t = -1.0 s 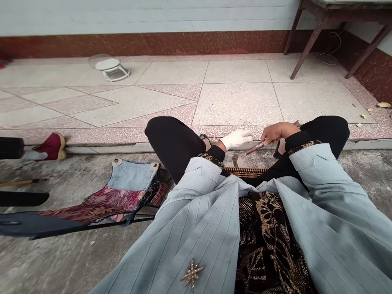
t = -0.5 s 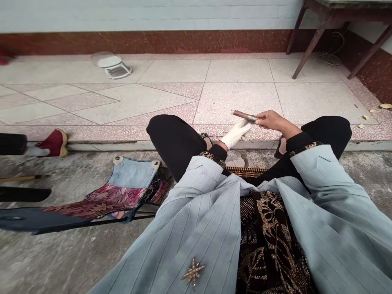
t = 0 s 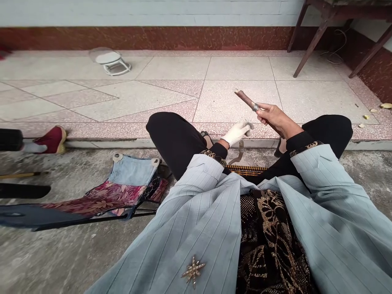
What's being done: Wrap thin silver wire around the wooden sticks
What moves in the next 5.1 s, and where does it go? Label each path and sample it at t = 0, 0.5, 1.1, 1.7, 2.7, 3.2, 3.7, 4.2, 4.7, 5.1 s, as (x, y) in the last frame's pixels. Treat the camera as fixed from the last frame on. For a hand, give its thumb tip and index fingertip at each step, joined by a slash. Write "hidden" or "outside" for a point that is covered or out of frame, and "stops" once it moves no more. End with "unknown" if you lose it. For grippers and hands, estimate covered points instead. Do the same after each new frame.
straight wooden stick wrapped with silver wire: (256, 108) (260, 103) (257, 105) (258, 86) (272, 37) (298, 67) (246, 112) (303, 76) (299, 104) (266, 105)
curved wooden stick with silver wire: (241, 149) (245, 144) (235, 135) (247, 148) (235, 133) (228, 130) (224, 124) (229, 127) (227, 124) (238, 126)
left hand: (251, 127)/(254, 129) (249, 123)/(251, 127) (251, 118)/(252, 123) (253, 112)/(255, 115) (242, 124)/(239, 119) (232, 113)/(233, 113) (232, 115)/(230, 111) (228, 107)/(233, 110) (225, 104)/(230, 104) (245, 113)/(248, 107)
right hand: (255, 113)/(251, 105) (258, 105)/(254, 97) (256, 103)/(251, 97) (257, 85)/(252, 85) (267, 41)/(265, 35) (297, 78)/(288, 72) (248, 120)/(240, 105) (304, 77)/(299, 79) (304, 86)/(300, 94) (254, 109)/(257, 109)

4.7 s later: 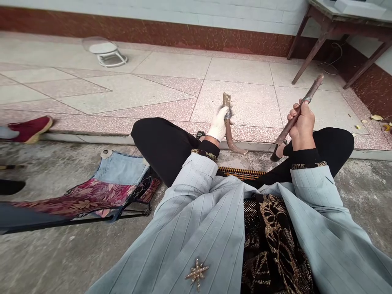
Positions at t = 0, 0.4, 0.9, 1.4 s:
straight wooden stick wrapped with silver wire: (300, 111) (268, 110) stops
curved wooden stick with silver wire: (228, 126) (240, 129) (245, 130) (243, 124)
left hand: (227, 106)/(232, 106) (246, 117)/(249, 110) (254, 121)/(255, 112) (250, 121)/(250, 113)
right hand: (306, 95)/(301, 101) (256, 113)/(259, 113) (256, 112)/(261, 113) (255, 115)/(262, 116)

